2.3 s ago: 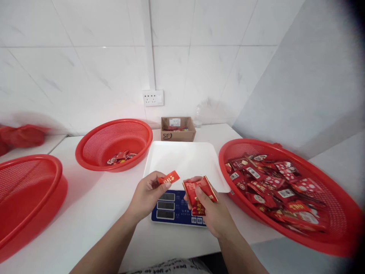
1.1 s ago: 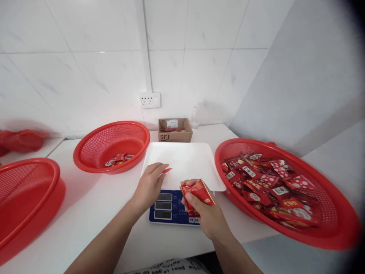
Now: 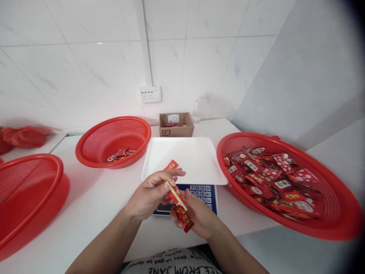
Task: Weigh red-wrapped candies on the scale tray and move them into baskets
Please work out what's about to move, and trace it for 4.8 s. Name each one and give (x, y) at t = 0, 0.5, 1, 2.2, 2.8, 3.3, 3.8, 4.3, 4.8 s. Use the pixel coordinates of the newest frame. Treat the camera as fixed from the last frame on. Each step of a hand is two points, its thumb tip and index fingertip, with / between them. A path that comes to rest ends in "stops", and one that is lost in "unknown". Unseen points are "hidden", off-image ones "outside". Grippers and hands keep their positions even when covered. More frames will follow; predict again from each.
red candy packet with gold edges: (177, 196) (181, 185) (179, 190) (178, 199) (177, 186) (182, 168) (187, 167) stops
small orange-red candy with gold lettering: hidden hidden hidden (197, 219) (195, 215) (198, 222) (200, 208) (186, 195) (174, 173)
dark red candy with yellow lettering: (184, 218) (187, 206) hidden hidden hidden hidden hidden hidden (202, 201)
left hand: (172, 184)/(174, 188) (176, 184)/(178, 188) (181, 193)/(185, 202) (180, 201)/(183, 208) (179, 184)/(173, 167) (185, 185)/(186, 181) (201, 208)/(192, 212) (184, 190)/(178, 196) (190, 195)/(188, 193)
right hand: (186, 188)/(169, 201) (184, 187)/(180, 189) (183, 194)/(178, 203) (191, 196)/(191, 204) (187, 192)/(192, 205) (190, 200)/(187, 205) (205, 193)/(198, 185) (196, 192)/(192, 183) (201, 190)/(199, 180)

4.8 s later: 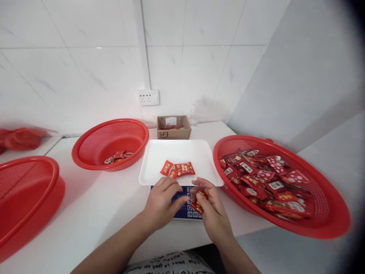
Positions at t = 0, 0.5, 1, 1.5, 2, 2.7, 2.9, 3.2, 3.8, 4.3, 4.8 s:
dark red candy with yellow lettering: (199, 202) (183, 198) (186, 161) stops
red candy with white rectangular label: hidden hidden hidden hidden hidden hidden hidden (184, 196) (189, 179) stops
red candy with white emblem: hidden hidden hidden hidden hidden hidden (202, 195) (196, 198) (194, 177) (192, 163) (171, 162)
large dark red packet: hidden hidden hidden hidden hidden (238, 159) (181, 193) (165, 198) (161, 199) (162, 198) (172, 206)
left hand: (187, 197)/(185, 195) (186, 201)/(181, 212) (172, 195)/(174, 195) (175, 202)/(177, 204) (174, 206)/(176, 208) (176, 202)/(178, 197) (182, 199)/(181, 183) (172, 192)/(172, 194) (166, 190)/(168, 189) (167, 197)/(168, 194) (177, 215)/(176, 215)
right hand: (197, 192)/(195, 182) (184, 197)/(179, 195) (201, 162)/(195, 153) (230, 181)/(223, 171) (221, 178)/(219, 172) (232, 159)/(228, 150) (191, 198)/(187, 186) (182, 197)/(180, 194) (200, 185)/(188, 179) (187, 165)/(184, 154) (175, 199)/(174, 193)

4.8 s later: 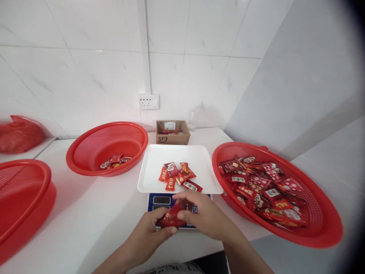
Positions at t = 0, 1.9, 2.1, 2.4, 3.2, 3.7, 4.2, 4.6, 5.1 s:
large dark red packet: (173, 215) (247, 188) (247, 188) (247, 188) (242, 186) (237, 189) stops
round red plastic basket: (107, 148) hidden (74, 145) (85, 148) (106, 145) stops
right hand: (177, 208)/(175, 201) (248, 189)/(242, 190) (248, 190)/(242, 189) (248, 190)/(243, 189) (244, 189)/(240, 189) (242, 189)/(240, 196) stops

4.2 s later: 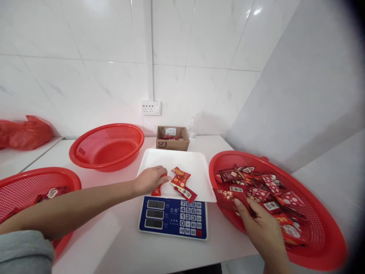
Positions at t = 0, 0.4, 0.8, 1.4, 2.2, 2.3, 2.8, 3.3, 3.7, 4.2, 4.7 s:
red candy packet with gold edges: (180, 179) (180, 179) (180, 179) (189, 181) hidden hidden hidden hidden hidden hidden hidden
small orange-red candy with gold lettering: (156, 191) (156, 191) (156, 191) (156, 191) (156, 191) (156, 191) (156, 191) (156, 191) (174, 196) (143, 149) (168, 164)
red candy with white rectangular label: (186, 193) (186, 193) (186, 193) (193, 192) (191, 198) (191, 195) (152, 145) hidden hidden hidden hidden
left hand: (170, 176)/(165, 179) (141, 141)/(136, 147) (166, 196)/(172, 167) (200, 200)/(200, 182) (191, 207)/(192, 195) (191, 202)/(190, 194) (154, 147)/(153, 148) (158, 167)/(161, 158) (165, 199)/(175, 198) (144, 147)/(144, 149) (176, 164)/(171, 164)

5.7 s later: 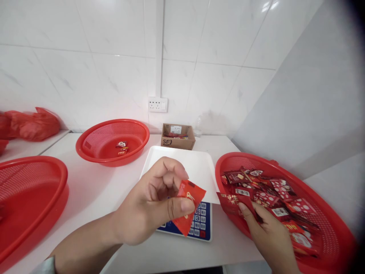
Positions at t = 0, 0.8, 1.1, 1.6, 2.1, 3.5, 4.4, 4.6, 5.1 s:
small orange-red candy with gold lettering: (188, 206) (174, 196) (181, 203) (181, 207) (181, 215) (185, 217) (175, 220) (180, 221) (179, 194)
large dark red packet: (234, 203) (225, 239) (196, 241) (197, 246) (198, 255) (196, 264) (197, 261) (206, 264) (192, 252)
left hand: (192, 198)/(186, 183) (175, 189)/(179, 185) (178, 191)/(176, 195) (190, 205)/(177, 221) (190, 209)/(174, 230) (189, 234)/(177, 230) (176, 218)/(172, 233) (181, 219)/(180, 220) (176, 200)/(174, 203)
right hand: (240, 204)/(238, 205) (222, 200)/(219, 201) (184, 210)/(177, 189) (175, 211)/(191, 224) (187, 219)/(198, 237) (186, 223)/(183, 244) (187, 217)/(187, 246) (187, 214)/(198, 246) (180, 216)/(174, 222)

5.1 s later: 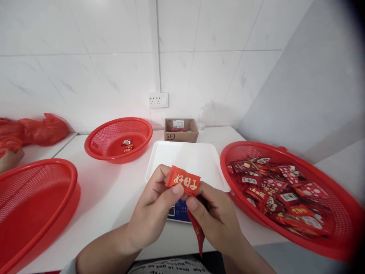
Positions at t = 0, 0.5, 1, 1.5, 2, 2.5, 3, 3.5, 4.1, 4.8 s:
small orange-red candy with gold lettering: (184, 181) (190, 188) (189, 193) (193, 196) (193, 199) (193, 201) (192, 208) (187, 205) (185, 206) (189, 211)
large dark red packet: (198, 230) (219, 245) (220, 246) (222, 244) (222, 249) (221, 251) (218, 250) (209, 246) (205, 247) (206, 248)
left hand: (181, 185)/(179, 188) (170, 182)/(170, 206) (170, 186)/(168, 212) (165, 187)/(173, 216) (171, 187)/(181, 212) (172, 189)/(183, 213) (171, 194)/(172, 219) (185, 207)/(183, 220) (191, 207)/(189, 228) (174, 190)/(174, 215)
right hand: (185, 200)/(181, 207) (202, 198)/(189, 216) (204, 202)/(195, 223) (210, 205)/(202, 226) (209, 208)/(200, 227) (209, 215)/(197, 232) (202, 206)/(198, 231) (196, 207)/(199, 234) (192, 210)/(194, 238) (191, 210)/(198, 236)

